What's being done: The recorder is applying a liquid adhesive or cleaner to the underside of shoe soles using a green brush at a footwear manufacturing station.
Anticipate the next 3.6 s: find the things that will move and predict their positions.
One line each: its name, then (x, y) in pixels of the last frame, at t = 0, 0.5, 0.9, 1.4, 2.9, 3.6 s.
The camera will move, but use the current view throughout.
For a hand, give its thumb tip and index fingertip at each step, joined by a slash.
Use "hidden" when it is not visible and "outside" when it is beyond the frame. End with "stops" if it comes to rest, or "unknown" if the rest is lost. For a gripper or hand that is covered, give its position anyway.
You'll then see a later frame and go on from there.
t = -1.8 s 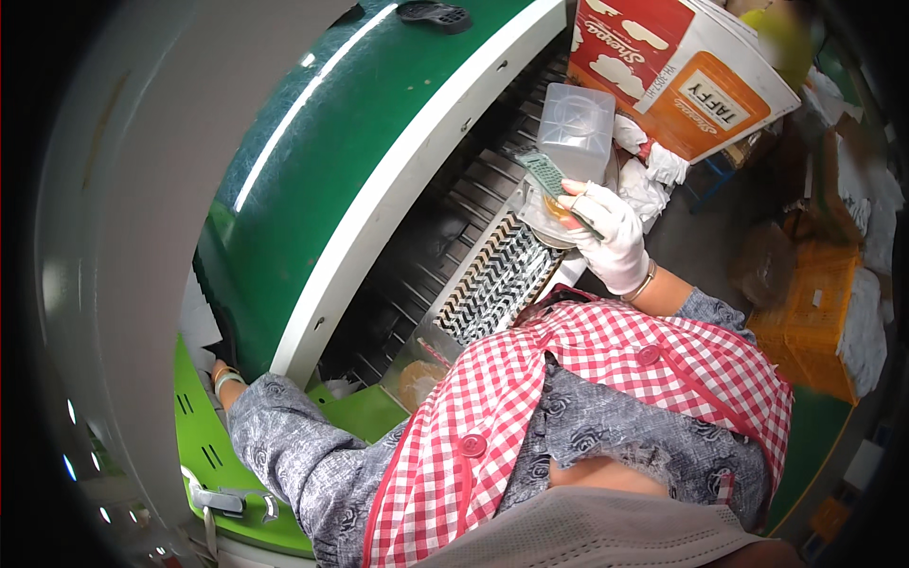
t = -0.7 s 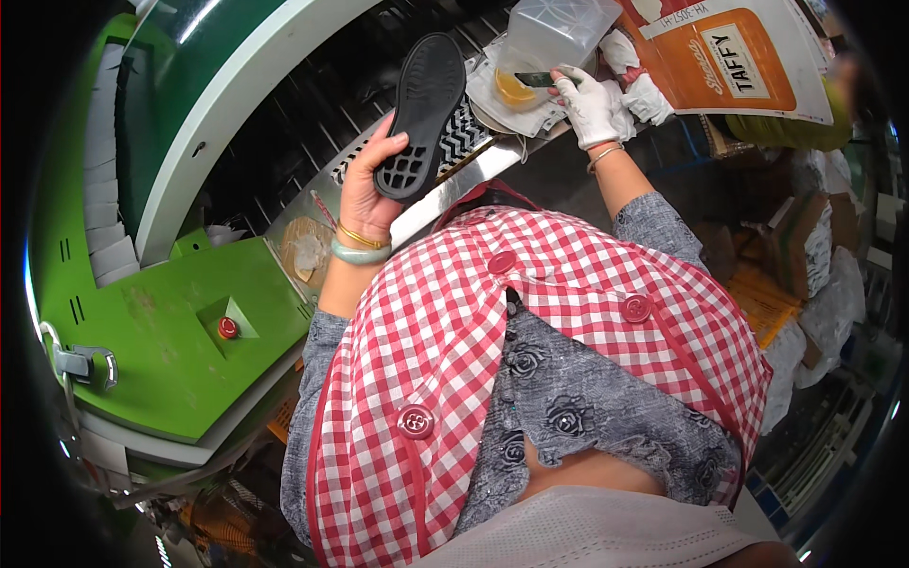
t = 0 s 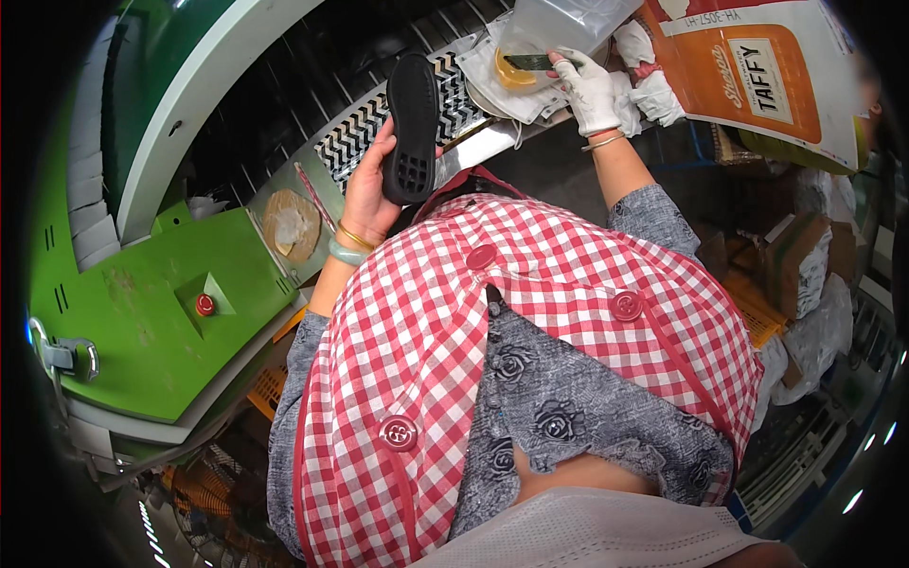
green brush: (533, 61) (509, 57) (477, 43) (472, 73) (401, 127) (518, 47)
black shoe sole: (412, 128) (409, 104) (430, 83) (431, 52) (463, 148) (402, 106)
left hand: (393, 140)/(410, 114) (371, 115)/(407, 92) (352, 91)/(422, 65) (356, 65)/(422, 41) (400, 78)/(460, 100) (389, 111)/(404, 97)
right hand: (550, 57)/(551, 51) (562, 45)/(541, 48) (537, 25)/(518, 20) (525, 45)/(502, 47) (382, 84)/(388, 95) (547, 26)/(537, 28)

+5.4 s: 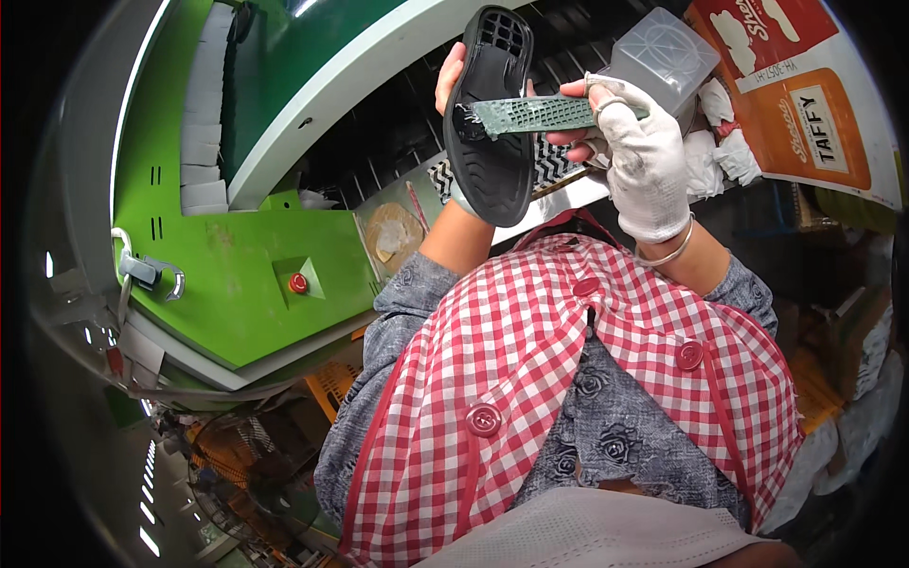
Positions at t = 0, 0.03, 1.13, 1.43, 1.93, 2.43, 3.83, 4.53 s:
green brush: (537, 115) (537, 113) (549, 118) (538, 140) (529, 156) (520, 128) (573, 95) (574, 144)
black shoe sole: (490, 116) (490, 116) (505, 121) (503, 119) (522, 129) (538, 158) (530, 123) (524, 114)
left hand: (530, 86)/(464, 55) (531, 87)/(462, 57) (551, 113)/(484, 65) (547, 104)/(491, 58) (580, 143)/(544, 80) (594, 202)/(593, 144) (473, 133)/(539, 132) (470, 125)/(533, 120)
right hand: (604, 84)/(571, 88) (605, 84)/(572, 87) (620, 88)/(585, 96) (606, 104)/(574, 110) (587, 111)/(563, 119) (550, 60)/(539, 79) (625, 74)/(599, 73) (619, 103)/(596, 110)

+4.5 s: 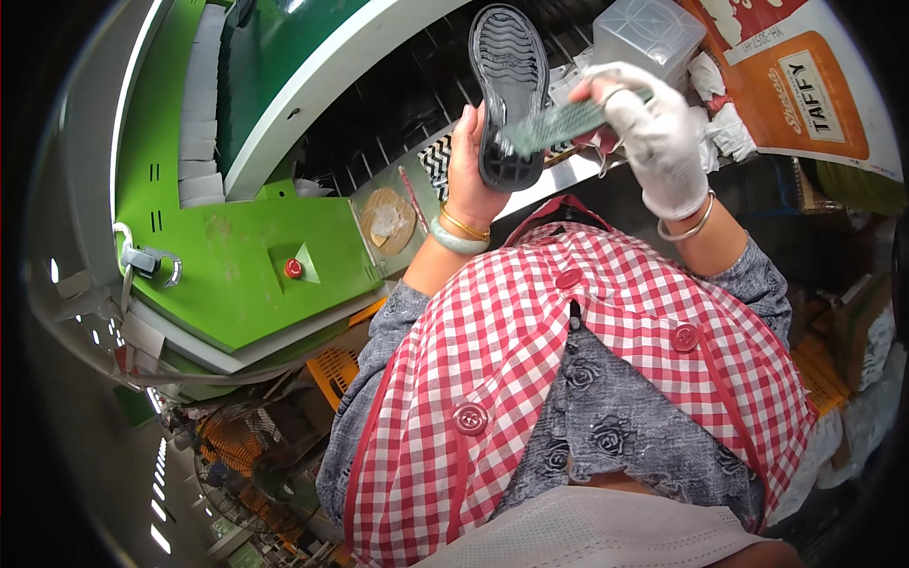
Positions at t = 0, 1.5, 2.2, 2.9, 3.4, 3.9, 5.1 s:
green brush: (560, 124) (563, 89) (560, 80) (576, 83) (674, 65) (632, 85) (634, 73)
black shoe sole: (511, 97) (512, 61) (513, 55) (525, 56) outside stops
left hand: (458, 109)/(521, 104) (479, 70)/(523, 51) (487, 61)/(519, 39) (509, 58)/(533, 44) outside (184, 105)/(183, 101) (211, 118)/(203, 129)
right hand: (605, 82)/(582, 90) (604, 82)/(589, 79) (581, 126)/(575, 107) (599, 133)/(604, 109) (685, 117)/(701, 105) (629, 127)/(647, 105) (668, 122)/(670, 98)

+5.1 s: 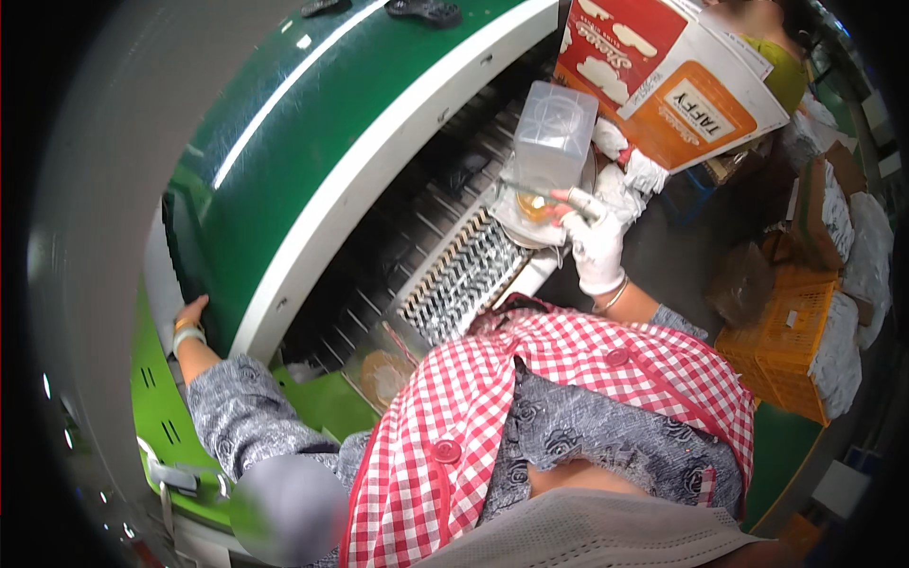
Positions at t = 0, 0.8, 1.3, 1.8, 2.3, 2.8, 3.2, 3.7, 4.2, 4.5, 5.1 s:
green brush: (534, 190) (538, 201) (541, 193) (528, 212) (484, 233) (487, 260) (492, 277) (485, 283) (470, 299) (484, 296) (538, 202)
black shoe sole: (185, 258) (464, 268) (468, 272) (460, 271) (464, 255) (456, 239) (476, 247) (502, 282) (509, 301) (499, 304) (451, 266)
left hand: (209, 289)/(202, 298) (460, 288)/(462, 262) (453, 280)/(465, 260) (433, 279)/(456, 260) (414, 275)/(455, 242) (410, 261)/(444, 228) (418, 258)/(464, 233) (450, 247)/(499, 249) (466, 264)/(497, 281) (458, 261)/(495, 281) (469, 280)/(464, 259)
right hand: (569, 215)/(565, 196) (550, 195)/(552, 186) (555, 188)/(554, 179) (554, 190)/(546, 194) (508, 208)/(498, 207) (508, 234)/(497, 234) (506, 246)/(497, 251) (482, 252)/(477, 255) (457, 279)/(456, 282) (477, 271)/(481, 276) (546, 190)/(546, 185)

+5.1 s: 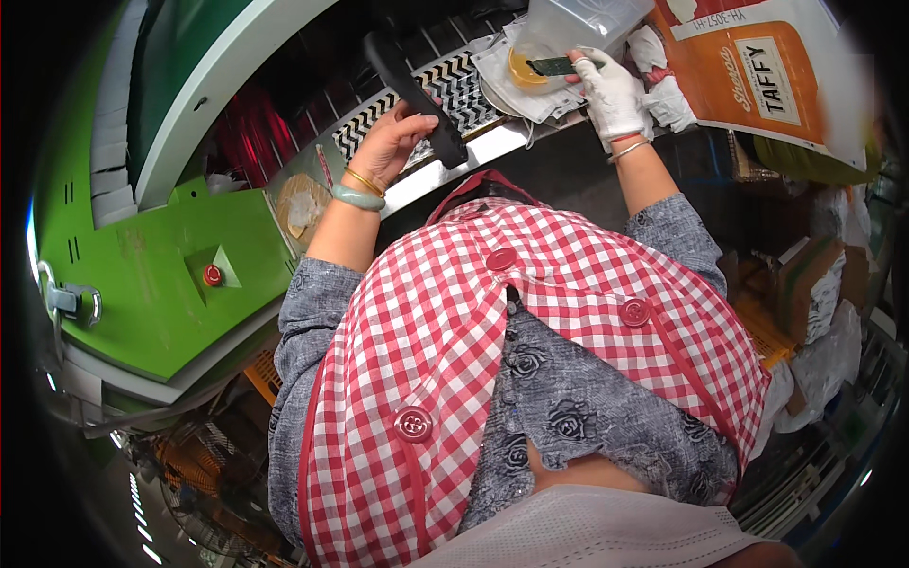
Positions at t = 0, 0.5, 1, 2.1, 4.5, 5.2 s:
green brush: (555, 65) (544, 66) (470, 71) (483, 18) (483, 49) (470, 77)
black shoe sole: (416, 99) (424, 124) (394, 100) (398, 105) (405, 86) (430, 93)
left hand: (435, 121)/(435, 97) (432, 129)/(415, 88) (440, 92)/(397, 53) (443, 72)/(378, 39) (371, 103)/(436, 95) (367, 109)/(446, 102)
right hand: (572, 55)/(571, 52) (561, 60)/(560, 58) (547, 40)/(511, 46) (555, 5)/(520, 4) (552, 20)/(523, 23) (527, 47)/(498, 54)

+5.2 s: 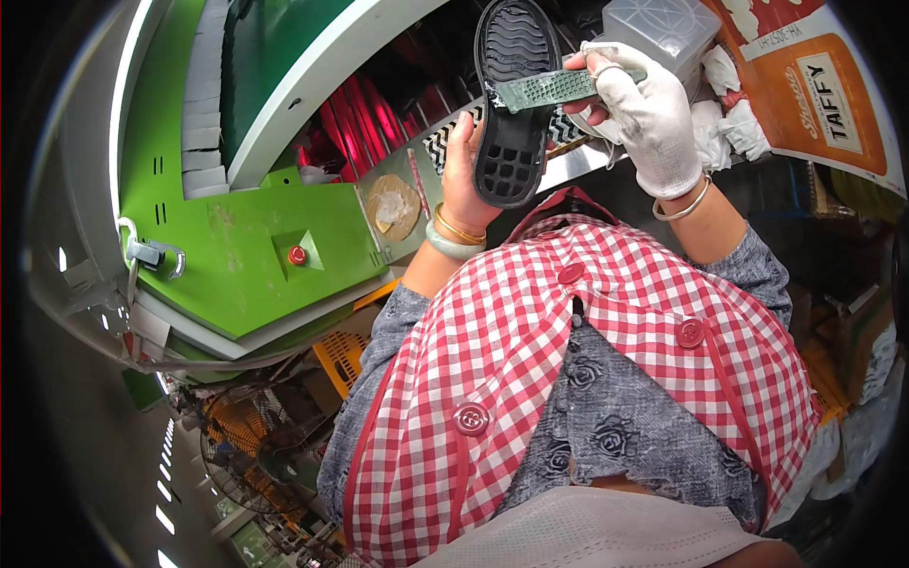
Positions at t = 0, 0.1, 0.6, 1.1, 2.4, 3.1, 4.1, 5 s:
green brush: (548, 89) (547, 98) (544, 146) (539, 65) (674, 86) (632, 86) (660, 95) (645, 98)
black shoe sole: (514, 104) (511, 98) (513, 90) (524, 95) outside outside hidden hidden
black shoe sole: hidden hidden hidden hidden hidden hidden (470, 54) (531, 145)
left hand: (457, 115)/(530, 114) (457, 110)/(530, 108) (459, 96)/(525, 91) (463, 107)/(535, 102) (201, 71)/(207, 69) (158, 83)/(160, 85) (440, 54)/(474, 61) (510, 141)/(538, 140)
right hand: (597, 63)/(572, 69) (590, 73)/(569, 78) (581, 111)/(565, 126) (579, 103)/(573, 78) (720, 118)/(709, 98) (672, 114)/(662, 97) (680, 95)/(680, 92) (663, 94)/(665, 91)

